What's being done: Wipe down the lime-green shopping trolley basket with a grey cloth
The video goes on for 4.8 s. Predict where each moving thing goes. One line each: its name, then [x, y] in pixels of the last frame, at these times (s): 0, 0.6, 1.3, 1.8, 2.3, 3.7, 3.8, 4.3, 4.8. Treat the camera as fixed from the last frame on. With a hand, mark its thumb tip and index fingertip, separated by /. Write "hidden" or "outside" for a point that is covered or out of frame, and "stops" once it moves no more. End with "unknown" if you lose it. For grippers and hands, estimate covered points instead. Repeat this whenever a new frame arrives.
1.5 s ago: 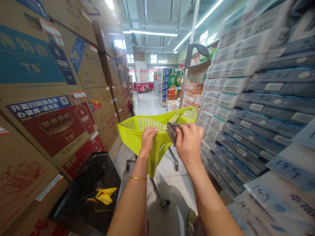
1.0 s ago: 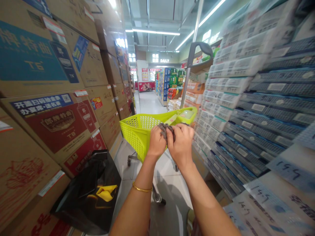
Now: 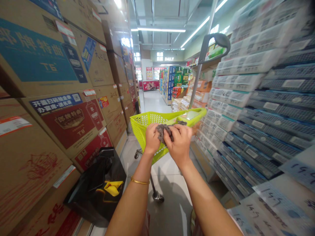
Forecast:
grey cloth: [166, 130] [171, 129] [172, 128] [180, 125] [172, 128] [161, 123] [160, 121] [171, 119] [162, 120]
left hand: [159, 126]/[161, 132] [160, 125]/[162, 133] [164, 124]/[165, 133] [164, 124]/[166, 133] [163, 124]/[165, 133] [154, 121]/[157, 126] [154, 121]/[156, 128] [156, 122]/[156, 128] [152, 121]/[153, 127]
right hand: [166, 132]/[167, 129] [168, 130]/[168, 128] [172, 128]/[171, 127] [182, 123]/[180, 127] [166, 131]/[169, 126] [157, 126]/[159, 128] [156, 126]/[158, 127] [170, 121]/[171, 122] [161, 120]/[163, 123]

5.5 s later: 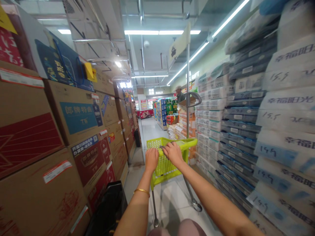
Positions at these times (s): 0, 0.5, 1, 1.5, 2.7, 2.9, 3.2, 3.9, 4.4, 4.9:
lime-green shopping trolley: [167, 159] [168, 157] [167, 157] [167, 158] [166, 159] [164, 159] [162, 160] stops
grey cloth: [163, 148] [161, 149] [170, 147] [168, 148] [168, 147] [163, 148] [157, 149] [168, 146] [159, 149] [156, 150]
left hand: [156, 150]/[157, 154] [157, 150]/[158, 155] [158, 150]/[159, 155] [158, 151]/[158, 155] [151, 151]/[151, 157] [146, 152]/[147, 158] [152, 151]/[151, 155] stops
right hand: [163, 149]/[165, 150] [160, 150]/[160, 151] [169, 147]/[169, 148] [166, 149]/[167, 150] [168, 147]/[169, 150] [163, 149]/[164, 151] [156, 150]/[158, 152] [167, 146]/[168, 148] [159, 149]/[161, 150] [156, 150]/[158, 152]

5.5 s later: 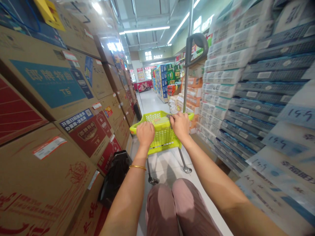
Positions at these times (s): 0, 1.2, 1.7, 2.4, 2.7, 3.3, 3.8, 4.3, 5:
grey cloth: [170, 117] [157, 121] [173, 118] [166, 122] [161, 119] [182, 123] [164, 121] [182, 120] [171, 122]
left hand: [151, 123]/[151, 128] [150, 124]/[150, 128] [149, 123]/[148, 129] [139, 126]/[140, 130] [157, 120]/[158, 123] [160, 121]/[160, 126] [159, 121]/[159, 126] [160, 121]/[160, 125] [157, 121]/[158, 124]
right hand: [171, 117]/[171, 120] [154, 128]/[154, 124] [174, 119]/[175, 120] [167, 123]/[169, 125] [162, 120]/[164, 123] [182, 121]/[183, 124] [162, 124]/[164, 125] [183, 119]/[184, 121] [172, 122]/[174, 124]

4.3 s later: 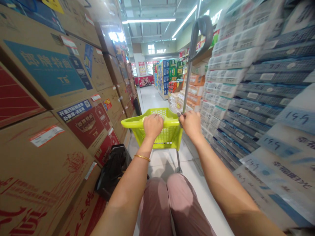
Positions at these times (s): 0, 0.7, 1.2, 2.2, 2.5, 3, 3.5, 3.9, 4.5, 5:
grey cloth: [182, 117] [170, 118] [166, 118] [161, 117] [171, 117] [173, 118] [167, 121] [164, 120] [178, 126] [170, 123]
left hand: [160, 116]/[159, 120] [157, 116]/[157, 119] [156, 116]/[156, 119] [156, 116]/[156, 121] [154, 116]/[155, 118] [151, 117]/[152, 118] [148, 117]/[150, 117] [161, 121]/[161, 125] stops
right hand: [183, 115]/[183, 118] [172, 118]/[173, 120] [164, 119]/[166, 120] [160, 119]/[162, 120] [172, 117]/[173, 119] [172, 118]/[174, 121] [169, 122]/[170, 124] [164, 120]/[165, 124] [176, 118]/[176, 123] [169, 122]/[171, 127]

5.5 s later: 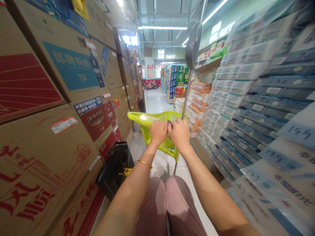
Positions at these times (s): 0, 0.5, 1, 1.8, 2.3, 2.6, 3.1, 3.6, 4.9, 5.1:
lime-green shopping trolley: [162, 132] [162, 132] [162, 132] [163, 132] [163, 131] [164, 132] [169, 131] [175, 131] stops
grey cloth: [170, 124] [180, 129] [169, 125] [169, 125] [168, 124] [171, 125] [165, 126] [166, 127] [164, 127] [167, 127]
left hand: [167, 123]/[166, 129] [166, 123]/[165, 129] [165, 123]/[164, 129] [164, 123]/[163, 129] [164, 123]/[163, 129] [164, 123]/[162, 129] [157, 122]/[157, 126] [164, 122]/[162, 129] [162, 122]/[161, 129] [161, 122]/[159, 130]
right hand: [170, 124]/[171, 128] [179, 121]/[180, 129] [168, 125]/[170, 130] [168, 125]/[169, 129] [169, 124]/[169, 128] [172, 123]/[172, 129] [166, 123]/[166, 130] [166, 125]/[164, 129] [164, 127]/[163, 128] [168, 129]/[167, 128]

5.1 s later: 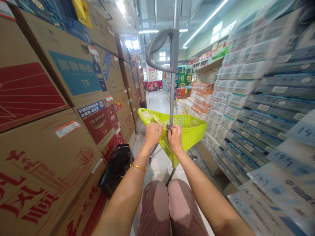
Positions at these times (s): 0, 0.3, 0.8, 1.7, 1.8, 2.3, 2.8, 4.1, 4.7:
grey cloth: [169, 130] [164, 129] [169, 129] [162, 128] [163, 129] [163, 130] [161, 130] [164, 130] [158, 127]
left hand: [162, 125]/[161, 133] [161, 124]/[161, 132] [160, 124]/[159, 132] [157, 125]/[157, 132] [157, 124]/[156, 132] [157, 124]/[158, 131] [164, 129]/[161, 125] [155, 125]/[158, 120] [151, 127]/[150, 134]
right hand: [169, 131]/[168, 131] [165, 128]/[164, 129] [175, 122]/[173, 122] [162, 134]/[159, 128] [167, 135]/[162, 130] [164, 132]/[161, 129] [168, 123]/[168, 118] [166, 136]/[165, 127] [158, 131]/[158, 132]

